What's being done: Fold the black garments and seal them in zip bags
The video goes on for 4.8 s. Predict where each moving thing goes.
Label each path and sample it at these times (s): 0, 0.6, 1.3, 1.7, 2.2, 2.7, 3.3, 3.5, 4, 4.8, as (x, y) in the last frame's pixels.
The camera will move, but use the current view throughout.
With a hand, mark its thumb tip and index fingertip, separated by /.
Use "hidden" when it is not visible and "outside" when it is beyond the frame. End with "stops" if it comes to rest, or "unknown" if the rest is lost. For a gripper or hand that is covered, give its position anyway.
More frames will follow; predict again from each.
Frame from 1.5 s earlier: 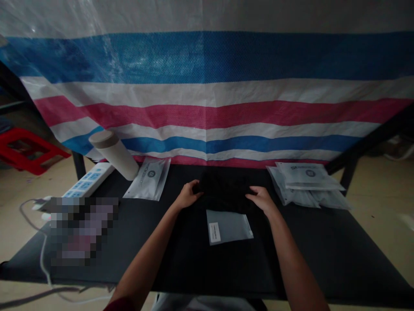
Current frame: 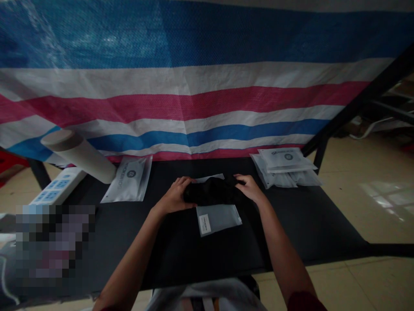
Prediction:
black garment: (212, 192) (207, 196) (204, 201) (204, 206) (207, 207) (205, 205) (209, 194) (211, 188) (212, 186) (205, 193)
left hand: (193, 202)/(197, 185) (179, 190)/(186, 186) (194, 186)/(189, 183) (198, 187)/(198, 182) (204, 188)/(202, 180) (205, 195)/(203, 189) (205, 191)/(200, 183) (208, 193)/(203, 188) (207, 191)/(205, 185) (202, 187)/(204, 188)
right hand: (234, 184)/(230, 185) (233, 220)/(227, 216) (212, 196)/(209, 191) (211, 198)/(210, 191) (208, 195)/(208, 187) (210, 194)/(207, 193) (215, 186)/(212, 184) (220, 179)/(216, 180) (221, 180)/(219, 179) (217, 196)/(207, 195)

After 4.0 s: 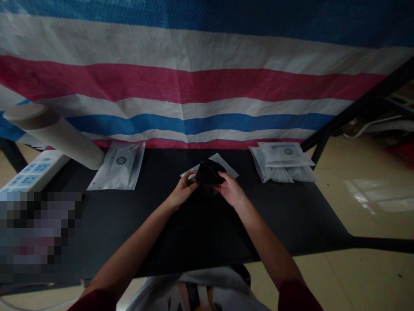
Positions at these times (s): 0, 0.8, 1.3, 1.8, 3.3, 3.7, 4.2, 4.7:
black garment: (208, 177) (201, 184) (206, 176) (225, 178) (206, 175) (205, 169) (205, 166) (204, 164)
frosted zip bag with white label: (220, 167) (220, 167) (220, 167) (197, 172) (194, 179) (196, 171) stops
left hand: (204, 182)/(201, 176) (199, 179)/(200, 179) (206, 183)/(197, 175) (202, 189)/(203, 190) (212, 191)/(212, 191) (210, 201)/(213, 188) (206, 193)/(211, 191) (205, 190)/(208, 189)
right hand: (218, 172)/(216, 171) (214, 188)/(203, 187) (209, 179)/(206, 173) (233, 177)/(224, 172) (206, 181)/(204, 182) (216, 182)/(216, 190) (207, 191)/(210, 198) (207, 184)/(213, 195)

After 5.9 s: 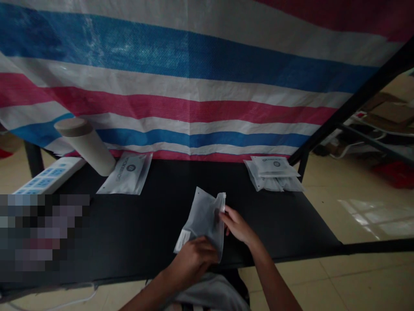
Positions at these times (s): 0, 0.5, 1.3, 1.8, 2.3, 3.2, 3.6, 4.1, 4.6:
black garment: (213, 216) (298, 220) (301, 217) stops
frosted zip bag with white label: (202, 223) (287, 217) (292, 211) stops
frosted zip bag with printed logo: (127, 173) (127, 173) (192, 224) (194, 213) (194, 193) (196, 187) (202, 198) stops
black garment: hidden hidden hidden hidden hidden hidden (227, 179) (202, 186) (203, 182)
left hand: (217, 260)/(219, 269) (168, 178)/(167, 170) (199, 190)/(193, 185) (199, 179)/(199, 183) (203, 176)/(201, 167) (203, 193)/(198, 173) (206, 195)/(205, 180) (185, 187)/(181, 170) (178, 184)/(182, 174)
right hand: (219, 212)/(216, 211) (302, 226)/(304, 227) (211, 189)/(211, 196) (204, 195)/(206, 205) (212, 201)/(209, 199) (208, 188)/(208, 181) (230, 175)/(229, 174) (222, 178)/(221, 181) (224, 177)/(223, 182)

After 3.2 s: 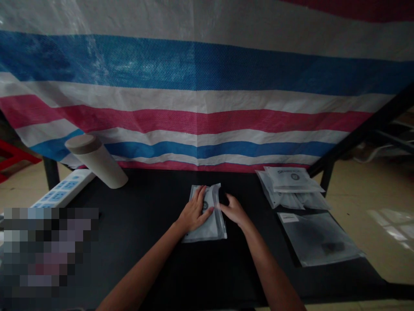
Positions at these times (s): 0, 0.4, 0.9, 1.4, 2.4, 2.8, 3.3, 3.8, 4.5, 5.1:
frosted zip bag with printed logo: (205, 213) (208, 246) stops
black garment: hidden (239, 195) (212, 202) (212, 196) (211, 203) (204, 200) (204, 201) (203, 202) (200, 202) (209, 209)
left hand: (212, 210)/(207, 187) (216, 212)/(214, 194) (193, 203)/(189, 183) (186, 198)/(190, 187) (193, 204)/(195, 190) (170, 189)/(169, 182) (196, 204)/(191, 189) (196, 201)/(194, 188) (226, 236)/(222, 237) (263, 257)/(256, 257)
right hand: (217, 204)/(218, 195) (242, 190)/(241, 188) (233, 194)/(232, 196) (235, 192)/(234, 196) (228, 197)/(226, 194) (229, 200)/(227, 194) (233, 199)/(236, 189) (233, 198)/(235, 191) (231, 184)/(233, 178) (236, 183)/(235, 177)

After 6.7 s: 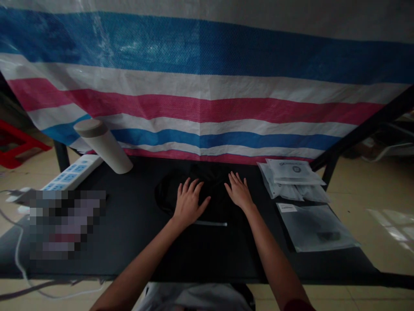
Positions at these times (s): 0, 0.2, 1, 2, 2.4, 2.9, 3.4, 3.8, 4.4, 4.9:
black garment: (204, 192) (203, 192) (199, 191) (197, 191) (205, 192) (211, 193) (212, 193) (210, 192) (211, 180) (211, 184)
left hand: (209, 198)/(204, 183) (188, 196)/(181, 180) (168, 186)/(165, 180) (162, 189)/(153, 187) (181, 182)/(177, 182) (208, 192)/(208, 187) (183, 204)/(195, 197) (182, 213)/(191, 204) (186, 181)/(183, 182) (190, 185)/(190, 181)
right hand: (226, 184)/(228, 174) (226, 184)/(228, 174) (226, 184)/(228, 175) (232, 183)/(231, 177) (230, 186)/(228, 181) (229, 188)/(228, 180) (233, 218)/(230, 200) (241, 222)/(232, 210) (233, 179)/(235, 182) (231, 187)/(234, 176)

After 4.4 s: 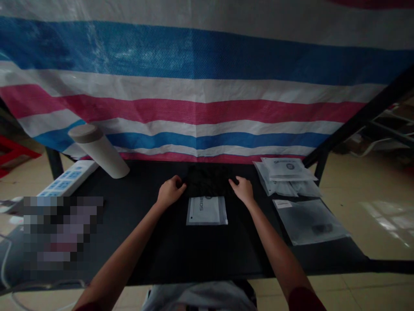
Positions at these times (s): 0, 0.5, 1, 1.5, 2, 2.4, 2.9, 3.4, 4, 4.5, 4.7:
black garment: (208, 181) (208, 184) (208, 186) (209, 186) (210, 191) (208, 193) (212, 204) (216, 208) (211, 209) (212, 196) (216, 192)
left hand: (184, 183)/(181, 184) (188, 186)/(188, 182) (187, 189)/(192, 178) (187, 188)/(186, 172) (183, 191)/(187, 195) (186, 183)/(188, 184) (196, 186)/(194, 181) (213, 193)/(211, 182) (206, 195)/(208, 192) (211, 190)/(213, 188) (214, 191)/(216, 194)
right hand: (230, 179)/(232, 181) (229, 186)/(231, 176) (230, 188)/(229, 178) (232, 188)/(231, 185) (235, 188)/(233, 189) (232, 195)/(231, 203) (222, 186)/(220, 184) (215, 189)/(214, 187) (217, 188)/(212, 188) (218, 187)/(217, 183) (224, 180)/(225, 177)

